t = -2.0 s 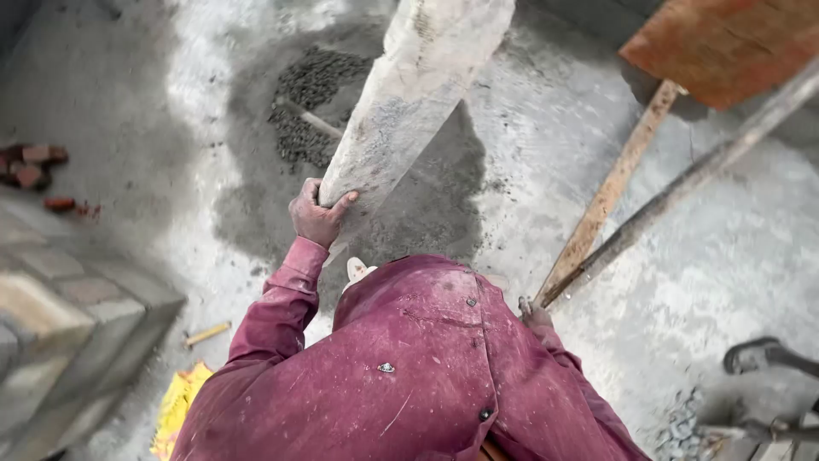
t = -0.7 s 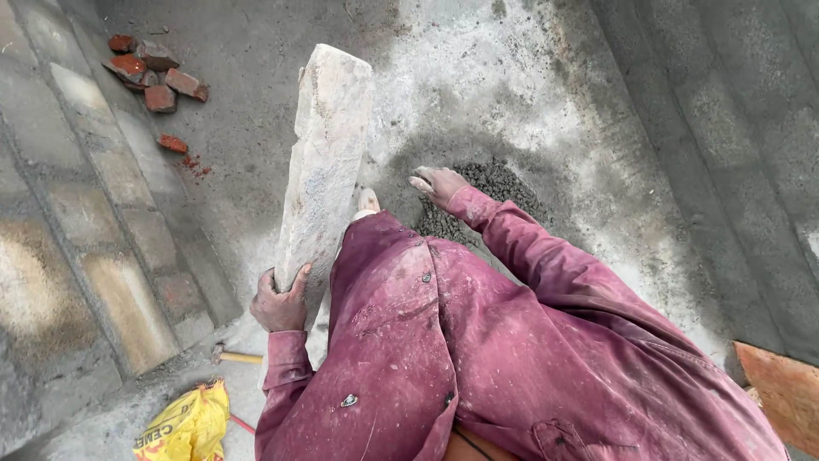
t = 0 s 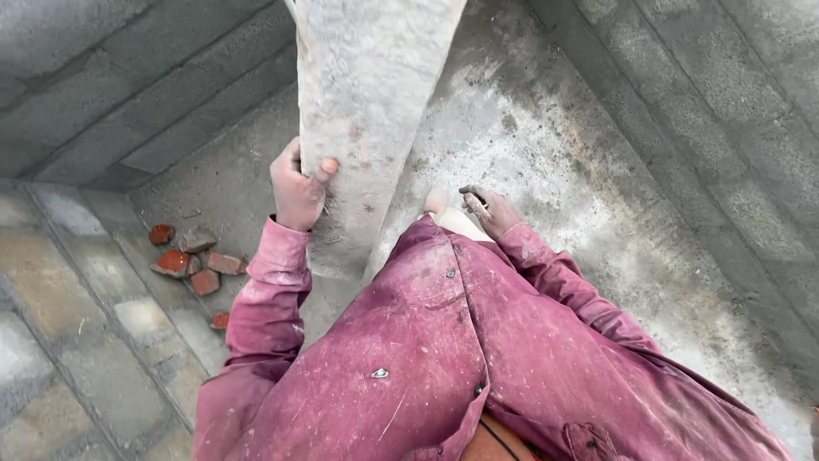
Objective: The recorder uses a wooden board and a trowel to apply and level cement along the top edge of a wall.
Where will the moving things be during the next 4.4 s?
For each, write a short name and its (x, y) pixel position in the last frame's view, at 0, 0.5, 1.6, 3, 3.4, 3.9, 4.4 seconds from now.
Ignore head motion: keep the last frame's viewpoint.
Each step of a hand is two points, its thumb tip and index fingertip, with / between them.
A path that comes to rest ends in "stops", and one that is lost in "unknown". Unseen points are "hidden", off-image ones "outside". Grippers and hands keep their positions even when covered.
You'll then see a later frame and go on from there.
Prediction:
long pale wooden board: (366, 109) outside outside outside outside outside outside
left hand: (334, 167)/(325, 152) outside outside outside outside outside outside
right hand: (466, 200)/(461, 194) outside outside outside outside outside outside

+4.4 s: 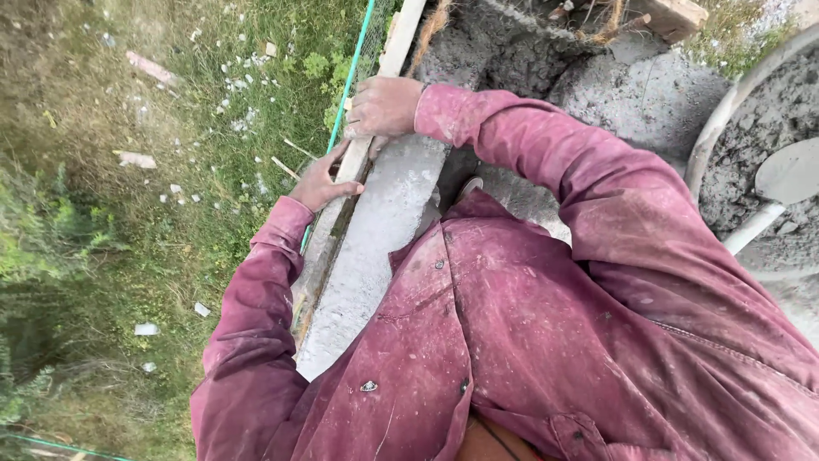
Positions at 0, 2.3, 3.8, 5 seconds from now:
long pale wooden board: (362, 143) (368, 104) (358, 68) (388, 71)
metal trowel: (781, 190) hidden (764, 231) hidden
left hand: (362, 192)/(347, 138) (365, 173)/(361, 150) (352, 174)/(349, 149) (388, 161)/(377, 141)
right hand: (375, 163)/(351, 134) outside (785, 224)/(762, 244) unknown

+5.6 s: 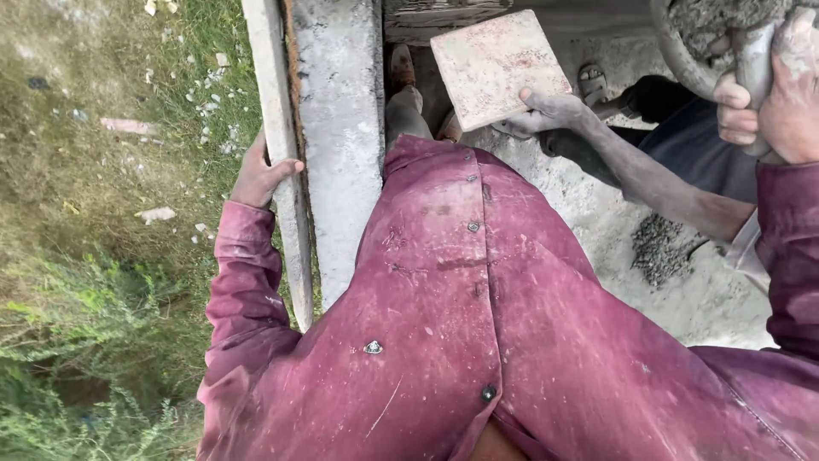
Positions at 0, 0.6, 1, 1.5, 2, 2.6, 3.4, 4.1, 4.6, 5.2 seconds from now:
long pale wooden board: (278, 128) (284, 118) (284, 111) (280, 95) (279, 99) (280, 101) (253, 66) (250, 47) (248, 56) (285, 89)
metal trowel: (749, 32) outside outside outside outside outside outside outside outside outside
left hand: (299, 164)/(284, 122) (311, 167)/(277, 111) (309, 170)/(274, 112) (307, 169)/(276, 114) (305, 170)/(288, 127) (306, 169)/(291, 133) (297, 177)/(290, 157) (300, 165)/(288, 160) (301, 169)/(292, 157) (309, 163)/(294, 124)
right hand: (786, 57)/(748, 101) outside/(639, 17) outside/(630, 20) outside outside outside outside outside outside/(806, 13) outside

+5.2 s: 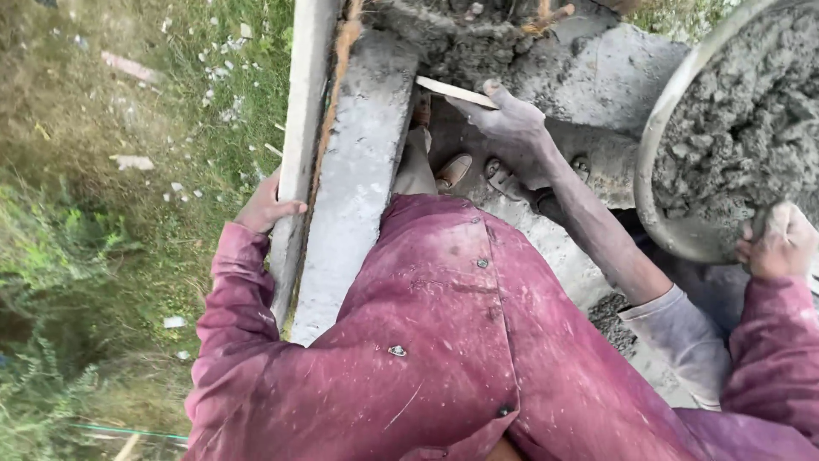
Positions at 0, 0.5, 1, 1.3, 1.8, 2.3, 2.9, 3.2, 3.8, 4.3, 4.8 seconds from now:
long pale wooden board: (299, 134) (294, 138) (302, 135) (298, 128) (256, 96) (272, 107) (274, 115) (276, 121) (290, 144) (296, 137) (291, 153)
metal trowel: (761, 179) (760, 82) outside outside hidden hidden (726, 94) (742, 105) (738, 97) (442, 5) (414, 20)
left hand: (304, 207)/(299, 163) (298, 211)/(291, 159) (303, 215)/(289, 155) (300, 210)/(298, 173) (274, 202)/(270, 190) (287, 211)/(284, 189) (295, 218)/(288, 198) (296, 219)/(287, 192) (298, 221)/(284, 168) (297, 226)/(280, 164) (294, 227)/(276, 161)
right hand: (487, 92)/(451, 91) (808, 128)/(780, 169) (594, 37)/outside (807, 144)/outside unknown

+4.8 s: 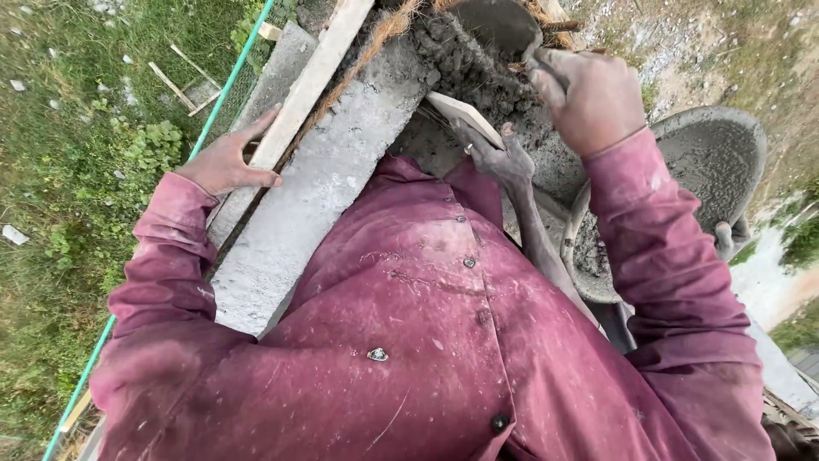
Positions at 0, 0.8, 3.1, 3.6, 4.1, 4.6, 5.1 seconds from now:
long pale wooden board: (301, 102) (288, 107) (291, 109) (296, 103) (298, 100) (295, 98) (302, 66)
metal trowel: (509, 33) (437, 124) hidden hidden hidden (547, 79) (641, 193)
right hand: (536, 76)/(543, 66) (427, 172)/(411, 146) unknown

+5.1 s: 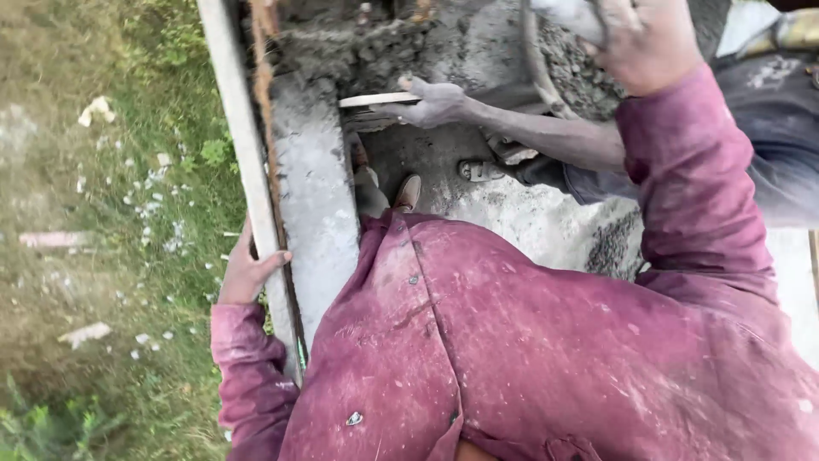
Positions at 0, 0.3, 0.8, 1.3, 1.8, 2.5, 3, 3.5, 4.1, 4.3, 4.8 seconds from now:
long pale wooden board: (251, 166) (238, 159) (234, 153) (249, 160) (259, 187) (261, 171) (259, 185) (260, 196) stops
metal trowel: (550, 10) (637, 49) (612, 109) (574, 76) (580, 63) (582, 37) outside (358, 67) (248, 83) (253, 91) (259, 88)
left hand: (290, 257)/(259, 207) (289, 253)/(269, 221) (287, 251)/(269, 226) (296, 254)/(267, 209) (296, 255)/(253, 203) (297, 252)/(266, 205) (294, 256)/(248, 206) stops
right hand: outside/(587, 24) (692, 58)/(682, 69) (650, 102)/(635, 107) (588, 79)/(597, 79) (579, 69)/(582, 91) (592, 34)/(585, 62) (625, 56)/(622, 86) (408, 127)/(395, 134) (304, 98)/(276, 117) (308, 112)/(291, 121) (307, 111)/(284, 121)

